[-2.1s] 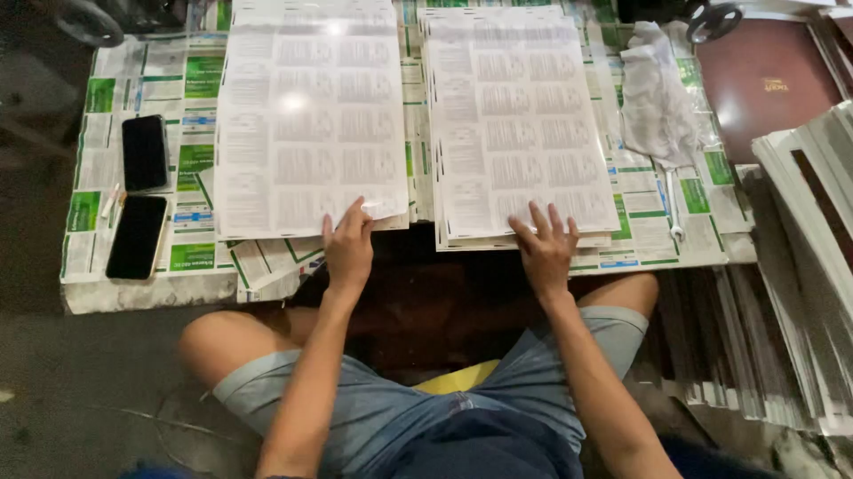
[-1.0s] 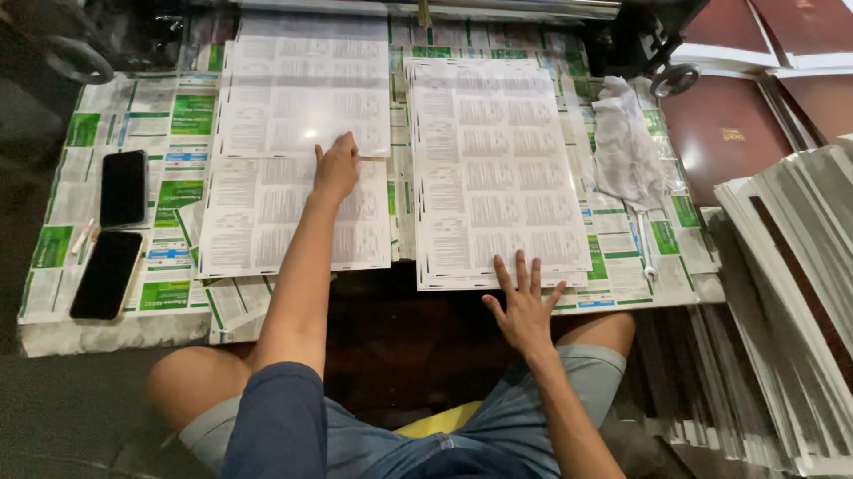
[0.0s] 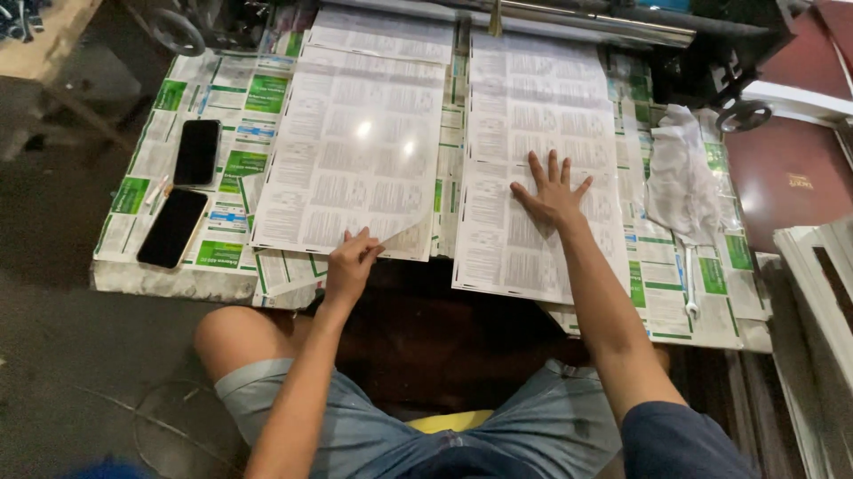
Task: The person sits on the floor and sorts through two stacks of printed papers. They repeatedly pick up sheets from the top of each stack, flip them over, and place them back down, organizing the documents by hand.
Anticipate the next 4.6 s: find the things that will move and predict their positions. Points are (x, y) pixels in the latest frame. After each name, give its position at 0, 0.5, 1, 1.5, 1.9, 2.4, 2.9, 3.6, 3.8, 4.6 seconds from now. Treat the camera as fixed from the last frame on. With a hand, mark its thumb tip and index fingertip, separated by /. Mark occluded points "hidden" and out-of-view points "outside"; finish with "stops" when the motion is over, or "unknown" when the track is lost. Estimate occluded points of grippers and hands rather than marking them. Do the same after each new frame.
white printed sheet: (540, 96) (530, 79) (530, 79) hidden hidden hidden hidden hidden hidden hidden
white printed sheet: (355, 146) (358, 146) (345, 144) (335, 138) (329, 138) (348, 120) (364, 85) (347, 80) (347, 80) hidden
white printed sheet: (526, 233) (526, 233) (518, 207) (472, 190) (485, 184) (531, 197) (537, 180) (513, 135) (514, 125) (520, 92)
white printed sheet: hidden hidden hidden hidden hidden hidden (333, 174) (333, 174) (320, 152) (315, 140)
left hand: (380, 245)/(377, 240) (383, 247)/(376, 244) (375, 243)/(370, 239) (366, 246)/(370, 240) (362, 237)/(365, 230) (361, 218)/(383, 202) (375, 168)/(390, 158) (367, 275)/(371, 234) (360, 263)/(369, 234) (365, 242)/(368, 236)
right hand: (511, 187)/(533, 153) (481, 316)/(502, 258) (518, 276)/(507, 263) (512, 273)/(520, 270) (490, 296)/(484, 274) (489, 298)/(487, 277) (497, 298)/(497, 272) (489, 243)/(501, 210) (490, 222)/(502, 190) (473, 270)/(496, 219)

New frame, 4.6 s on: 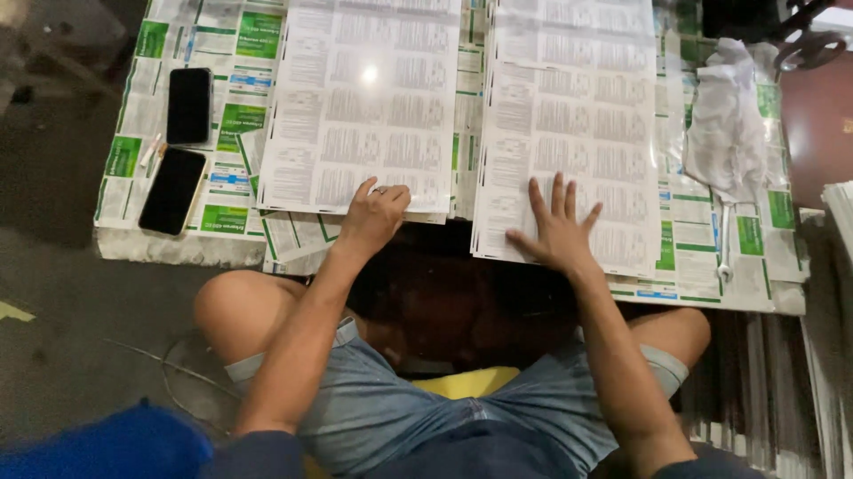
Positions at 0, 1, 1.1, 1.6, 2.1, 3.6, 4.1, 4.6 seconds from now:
white printed sheet: (363, 101) (364, 130) (365, 130) (382, 109) (378, 49) hidden hidden hidden
white printed sheet: (569, 160) (579, 144) (577, 148) (573, 154) (572, 142) (575, 78) hidden hidden
white printed sheet: hidden hidden hidden (332, 211) (332, 211) (370, 128) (357, 119) (361, 117)
white printed sheet: hidden hidden hidden hidden hidden (566, 177) (574, 156) (582, 164)
left hand: (396, 205)/(400, 199) (382, 207)/(393, 191) (381, 207)/(394, 189) (396, 198)/(408, 172) (392, 124)/(407, 101) (385, 222)/(385, 215) (353, 176)/(353, 174) (381, 209)/(379, 188)
right hand: (509, 235)/(535, 181) (556, 248)/(557, 244) (558, 251)/(561, 248) (550, 262)/(547, 245) (532, 266)/(545, 232) (513, 282)/(535, 225) (571, 264)/(558, 256) (577, 255)/(575, 243)

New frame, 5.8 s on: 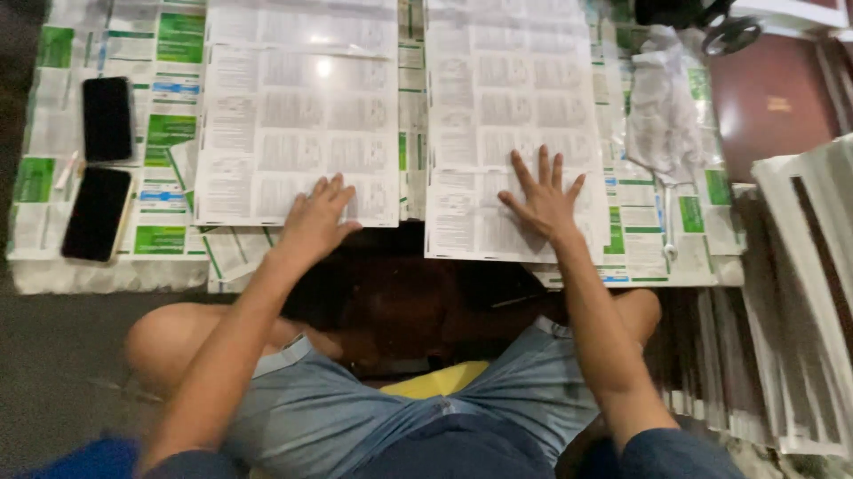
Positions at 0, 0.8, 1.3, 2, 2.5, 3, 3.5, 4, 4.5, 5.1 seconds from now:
white printed sheet: (510, 77) (519, 55) hidden hidden hidden hidden hidden hidden hidden hidden
white printed sheet: (300, 126) (313, 114) (305, 127) (301, 104) (306, 43) (305, 26) hidden hidden hidden hidden
white printed sheet: (507, 220) (507, 220) (525, 147) (519, 127) (515, 105) (513, 81) (507, 67) (515, 56) hidden hidden
white printed sheet: hidden hidden hidden (285, 146) (285, 146) (285, 146) (285, 137) (309, 130) (310, 147) (316, 118)
white printed sheet: hidden hidden hidden hidden hidden hidden (504, 175) (504, 175) (523, 171) (535, 162)
left hand: (353, 219)/(350, 186) (333, 211)/(339, 203) (329, 208)/(323, 203) (334, 189)/(336, 176) (340, 115)/(347, 102) (374, 172)/(368, 138) (349, 230)/(353, 206) (348, 219)/(348, 210) (339, 207)/(335, 202) (350, 197)/(352, 177)
right hand: (498, 195)/(514, 152) (485, 201)/(504, 145) (518, 249)/(509, 236) (503, 240)/(506, 210) (489, 243)/(508, 206) (495, 218)/(513, 179) (489, 144)/(509, 105) (481, 145)/(505, 103) (504, 265)/(489, 229) (516, 247)/(513, 237)

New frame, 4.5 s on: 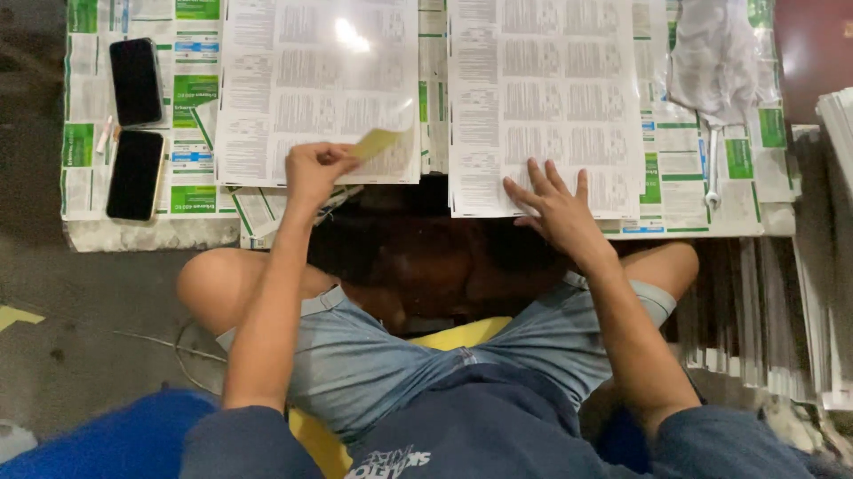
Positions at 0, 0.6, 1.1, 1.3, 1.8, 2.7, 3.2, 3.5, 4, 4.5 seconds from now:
white printed sheet: (317, 80) (325, 58) (321, 27) (320, 6) outside hidden hidden hidden hidden hidden
white printed sheet: (542, 104) (556, 95) (547, 72) (545, 64) (538, 17) outside hidden hidden hidden hidden
white printed sheet: hidden (329, 66) (329, 66) (329, 66) (329, 66) (243, 80) (273, 100) (280, 91) (315, 22) outside
white printed sheet: hidden hidden hidden hidden (509, 108) (509, 108) (515, 82) (542, 95) (537, 87) (544, 60)
left hand: (353, 159)/(348, 154) (364, 151)/(366, 130) (361, 83)/(370, 67) (364, 58)/(371, 46) (386, 148)/(381, 111) (335, 156)/(336, 147) (347, 181)/(349, 167) (350, 178)/(360, 150) (363, 105)/(366, 78) (377, 45)/(374, 15)
right hand: (522, 219)/(507, 182) (535, 200)/(532, 190) (509, 215)/(517, 179) (509, 212)/(517, 175) (521, 136)/(530, 97) (501, 228)/(500, 168) (572, 155)/(573, 160) (526, 206)/(514, 184) (516, 216)/(505, 194) (504, 217)/(523, 176)

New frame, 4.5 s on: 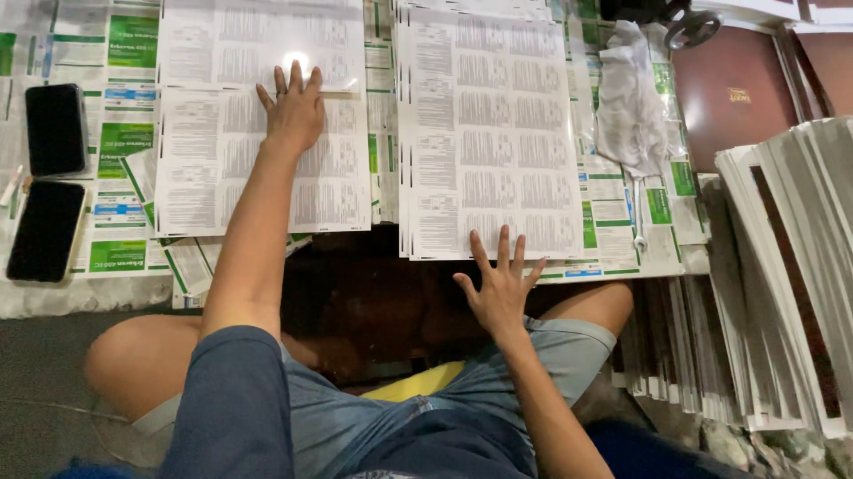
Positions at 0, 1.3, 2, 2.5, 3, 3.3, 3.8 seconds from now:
white printed sheet: (490, 133) (479, 53) hidden hidden hidden hidden hidden
white printed sheet: (256, 157) (260, 126) (261, 140) (257, 129) (257, 80) (268, 53) hidden
white printed sheet: (445, 239) (445, 239) (479, 162) (486, 175) (474, 152) (482, 134) (486, 110)
left hand: (320, 99)/(315, 69) (282, 218)/(281, 216) (294, 230)/(294, 210) (298, 217)/(301, 198) (297, 134)/(304, 118) (311, 109)/(311, 86) (319, 275)/(321, 228)
right hand: (457, 275)/(474, 235) (436, 178)/(456, 128) (481, 237)/(484, 235) (457, 269)/(471, 230) (459, 269)/(472, 225) (456, 270)/(473, 223) (468, 195)/(484, 149)

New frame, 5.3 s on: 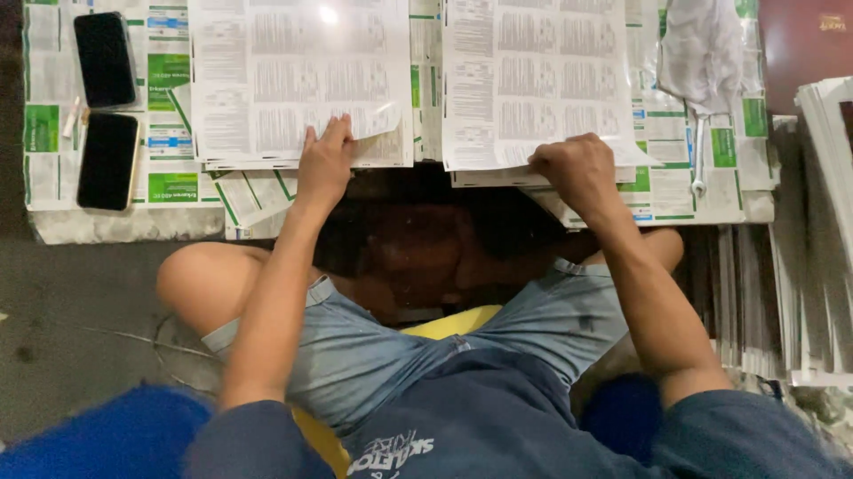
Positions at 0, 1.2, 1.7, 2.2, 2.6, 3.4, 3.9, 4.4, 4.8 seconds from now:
white printed sheet: (300, 67) (301, 47) (301, 2) outside hidden hidden hidden hidden hidden
white printed sheet: (540, 77) (534, 73) (533, 64) (521, 51) (541, 43) outside hidden hidden hidden
white printed sheet: hidden hidden (296, 80) (296, 80) (296, 80) (283, 77) (279, 66) (301, 81) (288, 94)
white printed sheet: hidden hidden hidden hidden (459, 102) (459, 102) (459, 102) (521, 107) (489, 108)
left hand: (348, 141)/(349, 123) (342, 130)/(336, 109) (346, 62)/(347, 59) (330, 81)/(314, 48) (164, 92)/(104, 70) (346, 176)/(346, 137) (337, 145)/(334, 143) (335, 133)/(338, 128) (341, 148)/(346, 120)
right hand: (534, 159)/(535, 155) (534, 181)/(519, 148) (496, 207)/(517, 164) (500, 179)/(516, 131) (519, 157)/(537, 108) (517, 78)/(537, 31) (497, 184)/(508, 117) (535, 169)/(525, 165) (532, 158)/(533, 157)

